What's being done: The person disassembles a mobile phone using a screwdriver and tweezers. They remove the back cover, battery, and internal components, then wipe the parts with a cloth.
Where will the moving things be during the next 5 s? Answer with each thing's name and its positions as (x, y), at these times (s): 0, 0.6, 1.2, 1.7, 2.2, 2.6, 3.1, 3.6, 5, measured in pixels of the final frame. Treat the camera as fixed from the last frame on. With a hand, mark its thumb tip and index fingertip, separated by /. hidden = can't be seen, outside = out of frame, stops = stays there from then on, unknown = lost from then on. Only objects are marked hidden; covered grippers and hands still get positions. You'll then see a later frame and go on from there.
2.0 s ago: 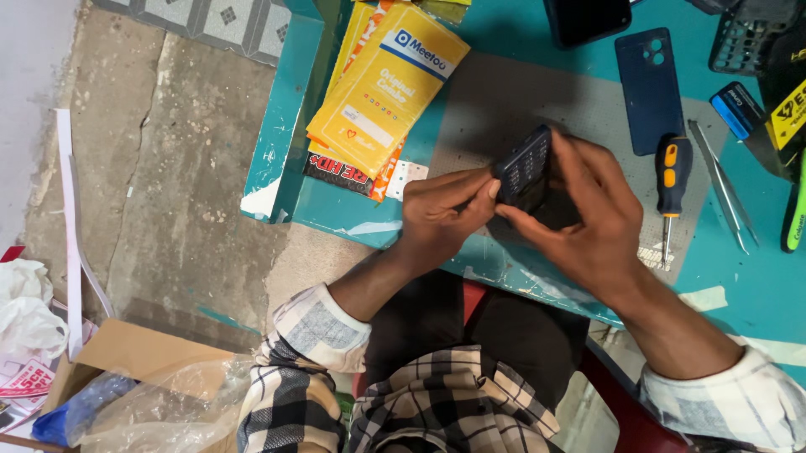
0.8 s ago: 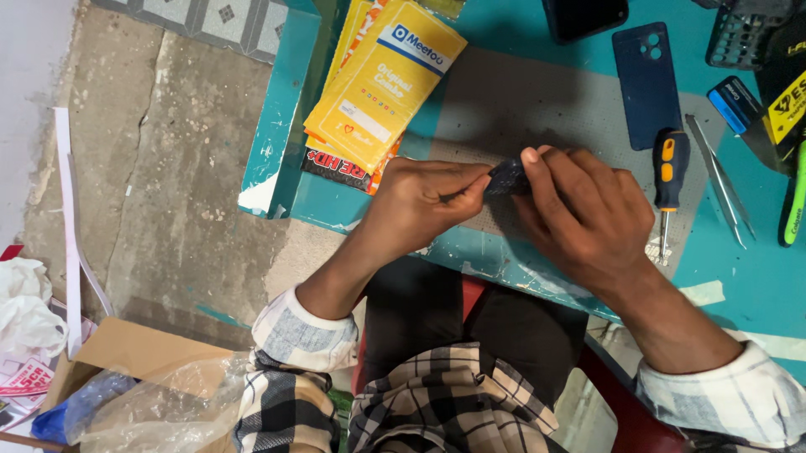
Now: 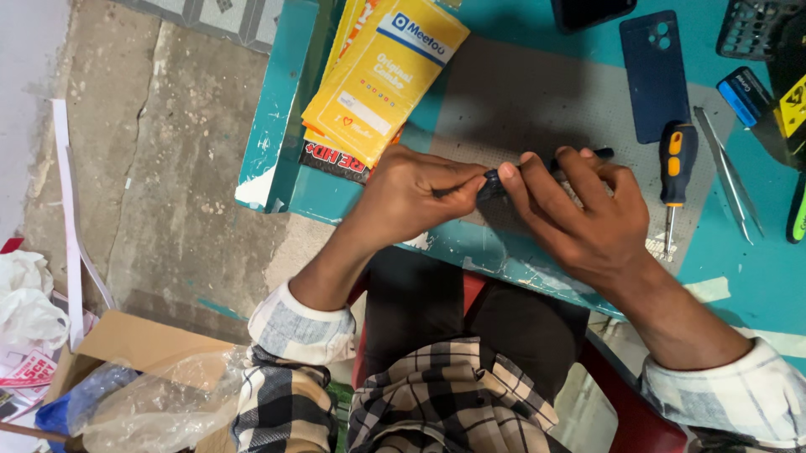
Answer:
dark blue phone body with screen: (542, 171) (501, 170) (539, 181) (567, 134) (598, 136) (664, 129) (753, 131) (698, 140) (752, 222)
phone front cover with keypad: (542, 169) (501, 168) (533, 178) (587, 156) (631, 138) (660, 127) (751, 129) (697, 138) (751, 220)
left hand: (480, 187)/(485, 171) (449, 203)/(448, 199) (525, 243)/(516, 226) (535, 191)/(537, 177) (577, 184)/(579, 172) (632, 174)/(640, 158) (702, 178)/(709, 163) (651, 171)/(655, 164) (723, 234)/(737, 216)
right hand: (538, 175)/(506, 165) (477, 201)/(463, 184) (533, 210)/(553, 139) (586, 153)/(562, 118) (612, 147)/(601, 116) (665, 137)/(683, 93) (725, 144)/(786, 93) (662, 155)/(736, 116) (726, 230)/(776, 207)

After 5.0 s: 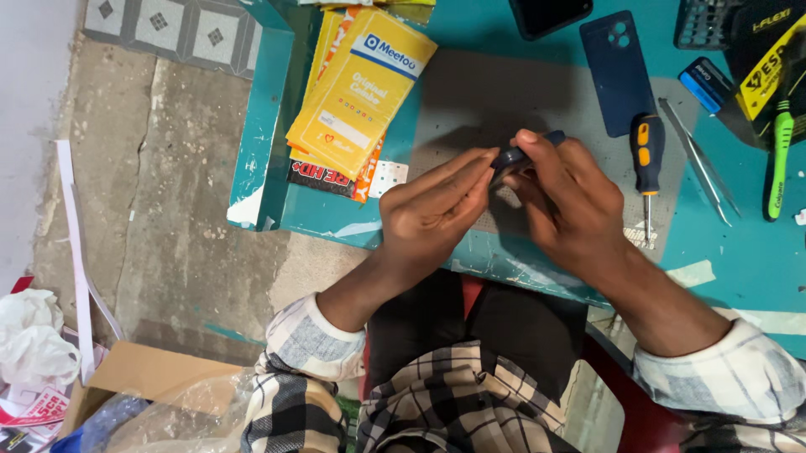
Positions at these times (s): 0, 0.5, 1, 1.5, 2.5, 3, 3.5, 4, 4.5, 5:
dark blue phone body with screen: (516, 157) outside (756, 209) (626, 220) (563, 293) (587, 255) (573, 248) (582, 275) (550, 294) (535, 279)
phone front cover with keypad: (514, 155) outside (766, 216) (633, 224) hidden hidden (578, 252) (588, 282) (561, 299) (563, 267)
left hand: (488, 179)/(488, 151) outside (686, 245)/(709, 198) (583, 254)/(594, 212) (551, 313)/(553, 285) (509, 304)/(503, 300) (502, 298)/(490, 297) (563, 330)/(573, 267) (551, 342)/(572, 263) (517, 297)/(524, 217)
right hand: (510, 176)/(524, 131) (782, 231)/outside (653, 250)/(800, 162) (590, 243)/(694, 150) (579, 288)/(569, 255) (543, 296)/(524, 259) (534, 292)/(507, 265) (574, 264)/(605, 238) (558, 298)/(568, 248) (582, 294)/(577, 243)

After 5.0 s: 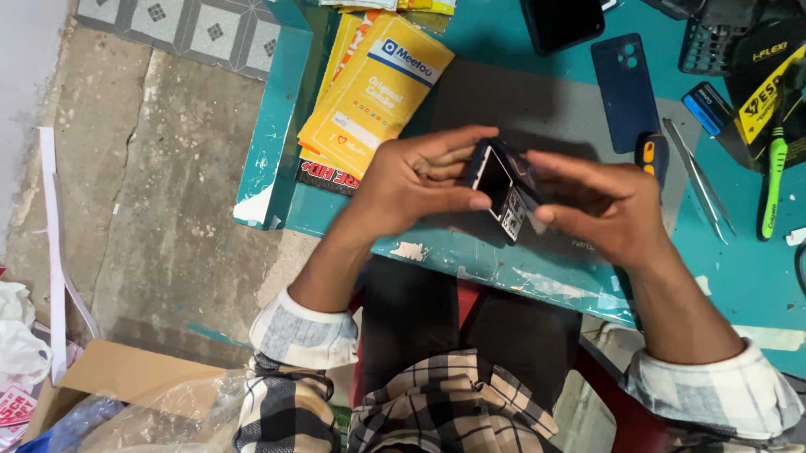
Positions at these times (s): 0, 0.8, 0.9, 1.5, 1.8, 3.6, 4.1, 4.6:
dark blue phone body with screen: (497, 189) (505, 194) (509, 196) (515, 202) (516, 204) (545, 167) (551, 170) (523, 142)
phone front cover with keypad: (524, 180) (557, 144) (562, 144) (571, 138) (562, 142) (551, 98) stops
right hand: (540, 210)/(538, 158) (594, 149)/(578, 129) (600, 149)/(584, 131) (598, 157)/(593, 122) (590, 165)/(596, 117) (532, 202)/(568, 132) (540, 209)/(577, 136) (512, 182)/(549, 107)

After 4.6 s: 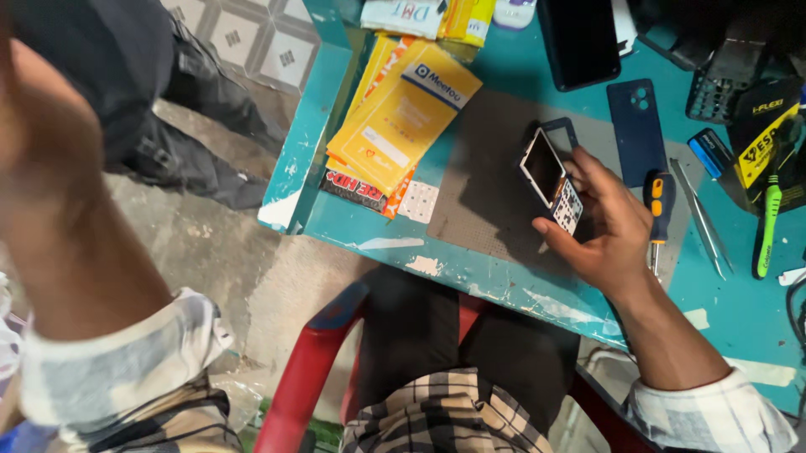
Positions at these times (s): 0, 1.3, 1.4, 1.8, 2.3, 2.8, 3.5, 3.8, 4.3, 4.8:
dark blue phone body with screen: (552, 182) (598, 171) (594, 171) (578, 161) (575, 154) (557, 162) (553, 169) (550, 169) (559, 173) (560, 174)
left hand: (78, 60)/(27, 12) (567, 191)/(539, 186) (567, 190)/(540, 185) (561, 187)/(535, 188) (553, 184)/(542, 181) (539, 178)/(537, 174) (525, 174)/(526, 176) (524, 172)/(525, 175) (536, 180)/(539, 178) (533, 180)/(535, 177)
right hand: (536, 221)/(582, 150) (576, 210)/(629, 142) (574, 208)/(626, 140) (562, 198)/(612, 124) (555, 199)/(609, 119) (567, 188)/(578, 142) (564, 192)/(597, 124) (559, 193)/(587, 130) (564, 196)/(599, 132) (585, 188)/(617, 161)

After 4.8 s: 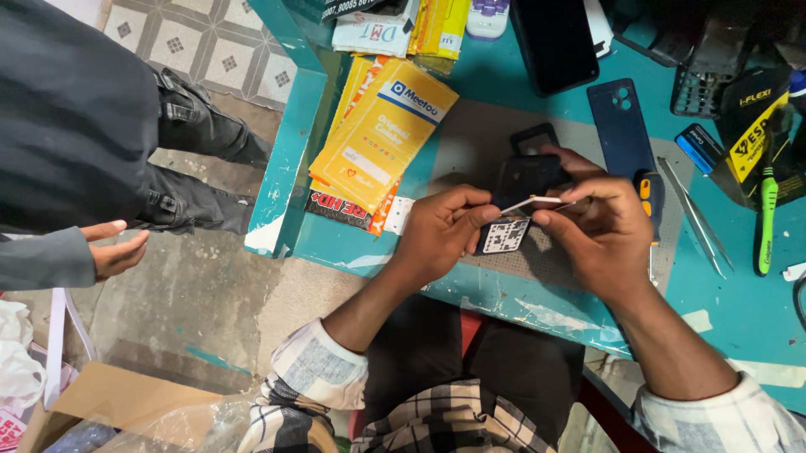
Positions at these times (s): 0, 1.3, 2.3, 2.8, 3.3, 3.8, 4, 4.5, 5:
dark blue phone body with screen: (518, 205) (506, 180) (499, 171) (492, 172) (488, 177) (483, 182) stops
left hand: (493, 211)/(497, 207) (460, 176)/(460, 152) (462, 208)/(466, 167) (462, 204)/(472, 178) (461, 207)/(467, 186) (456, 206)/(465, 190) stops
right hand: (542, 218)/(568, 192) (517, 233)/(511, 197) (510, 226)/(508, 189) (503, 226)/(499, 188) (504, 227)/(496, 193) (508, 235)/(493, 204) (509, 240)/(495, 211) (538, 242)/(523, 216) (694, 213)/(700, 204)

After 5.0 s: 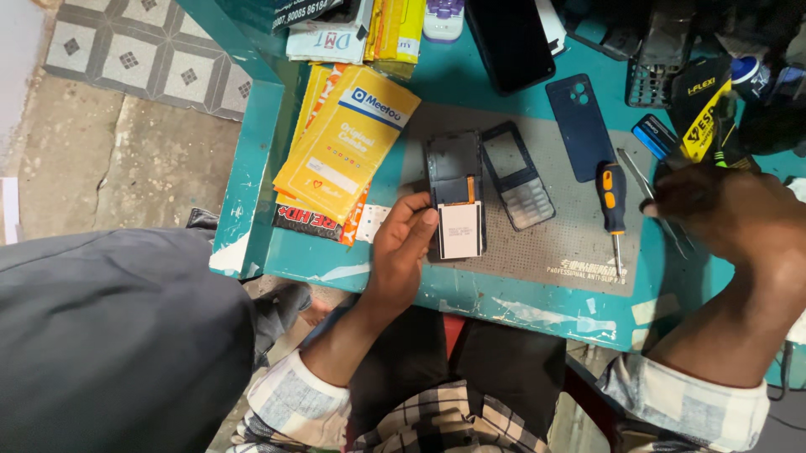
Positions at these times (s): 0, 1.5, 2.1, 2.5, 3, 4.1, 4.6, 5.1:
dark blue phone body with screen: (456, 195) (468, 218) (478, 220) (483, 223) (490, 219) (492, 227) (495, 223) (508, 226)
metal tweezers: (652, 201) (602, 159) (628, 179) (637, 185) (640, 207) (653, 181) (622, 243) (661, 169)
left hand: (430, 216)/(442, 199) (443, 217)/(476, 200) (462, 227)/(490, 198) (469, 233)/(490, 203) (475, 233)/(495, 205) (481, 238)/(503, 211) (484, 234)/(505, 207) (494, 240)/(511, 209)
right hand: (659, 204)/(663, 195) (581, 171)/(604, 147) (581, 177)/(623, 174) (586, 183)/(630, 171) (577, 193)/(620, 190) (574, 190)/(609, 182) (556, 213)/(597, 203) (586, 186)/(609, 176)

